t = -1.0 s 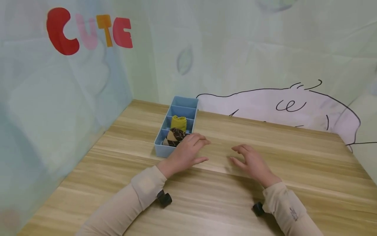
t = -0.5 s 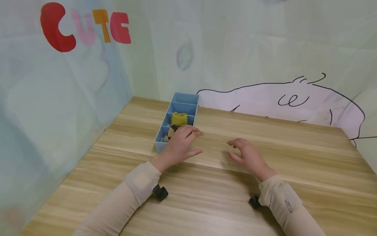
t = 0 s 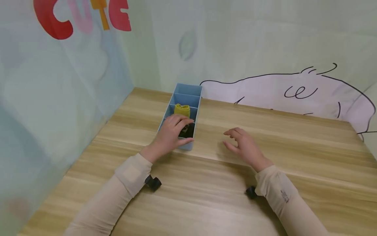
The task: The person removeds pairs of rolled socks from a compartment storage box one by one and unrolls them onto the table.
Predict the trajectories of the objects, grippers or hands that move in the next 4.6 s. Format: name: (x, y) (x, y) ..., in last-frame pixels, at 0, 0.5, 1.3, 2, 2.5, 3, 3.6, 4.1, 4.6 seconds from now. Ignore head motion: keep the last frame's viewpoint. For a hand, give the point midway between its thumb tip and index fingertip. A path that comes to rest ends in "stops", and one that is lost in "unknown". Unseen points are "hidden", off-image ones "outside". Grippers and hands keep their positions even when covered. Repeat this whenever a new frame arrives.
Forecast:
brown argyle sock: (187, 130) (187, 130) (187, 130) (187, 130) (181, 126) (181, 126) (183, 124) (193, 119) (209, 115)
brown argyle sock: (187, 130) (187, 130) (187, 130) (187, 130) (181, 126) (181, 126) (183, 124) (193, 119) (209, 115)
left hand: (187, 131) (177, 125) (165, 128) (164, 129) (165, 129) (165, 129) (164, 128) (166, 128) (171, 126)
right hand: (216, 138) (208, 135) (195, 129) (181, 123) (174, 125) (174, 126) (173, 126) (177, 120) (185, 116)

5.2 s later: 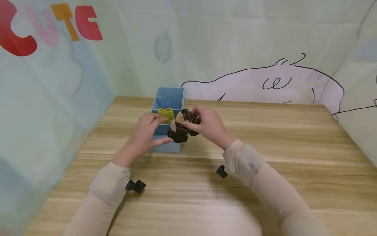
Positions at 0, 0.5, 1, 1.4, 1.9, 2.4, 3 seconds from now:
brown argyle sock: (183, 125) (192, 127) (198, 135) (199, 139) (204, 145) (207, 146) (211, 149)
brown argyle sock: (183, 125) (192, 127) (198, 135) (199, 139) (204, 145) (207, 146) (211, 149)
left hand: (163, 130) (171, 132) (180, 136) (184, 139) (192, 144) (196, 145) (199, 146)
right hand: (181, 120) (190, 122) (197, 130) (197, 135) (202, 137) (205, 137) (209, 140)

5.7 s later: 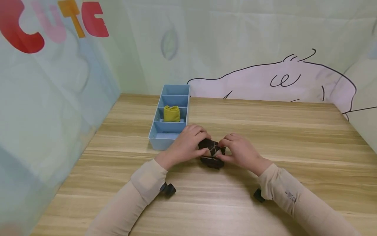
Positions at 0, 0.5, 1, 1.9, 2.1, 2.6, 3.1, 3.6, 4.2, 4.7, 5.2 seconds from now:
left hand: (202, 143) (198, 156) (199, 164) (199, 167) (199, 167) (199, 168) (200, 171) stops
right hand: (210, 151) (210, 148) (210, 147) (209, 138) (209, 137) (208, 135) (208, 140) (209, 135) (211, 128) stops

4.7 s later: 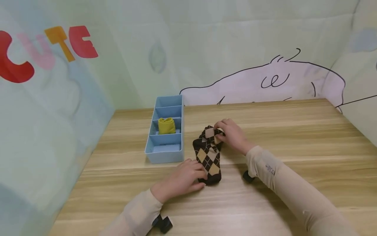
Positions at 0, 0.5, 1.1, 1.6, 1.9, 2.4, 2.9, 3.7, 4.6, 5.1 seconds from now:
right hand: (208, 132) (207, 133) (204, 139) (205, 138) (205, 137) (207, 133) (208, 132) (207, 134) (208, 129) (210, 126)

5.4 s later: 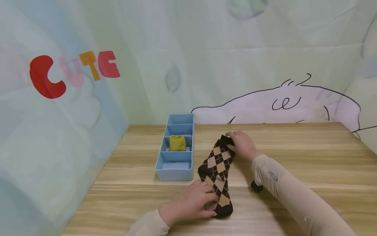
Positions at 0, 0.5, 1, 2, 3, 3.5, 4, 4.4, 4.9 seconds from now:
brown argyle sock: (217, 175) (217, 175) (216, 174) (217, 174) (223, 173) (231, 173) (240, 175) (244, 177) (245, 178)
left hand: (209, 206) (209, 205) (206, 211) (205, 206) (210, 203) (221, 204) (230, 207) (237, 209) (240, 209)
right hand: (219, 140) (220, 141) (221, 145) (220, 143) (223, 141) (230, 140) (238, 141) (242, 143) (243, 145)

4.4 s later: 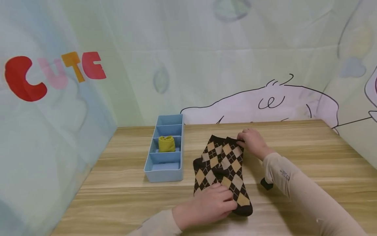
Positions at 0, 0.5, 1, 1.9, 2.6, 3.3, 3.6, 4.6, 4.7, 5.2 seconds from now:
brown argyle sock: (232, 174) (231, 174) (229, 173) (222, 180) stops
left hand: (226, 207) (229, 207) (225, 211) (216, 202) (198, 184) (178, 167) (168, 163) (153, 161) (152, 161) (150, 161)
right hand: (230, 142) (232, 144) (233, 146) (230, 142) (222, 137) (213, 136) (209, 136) (186, 138) (184, 138) (170, 138)

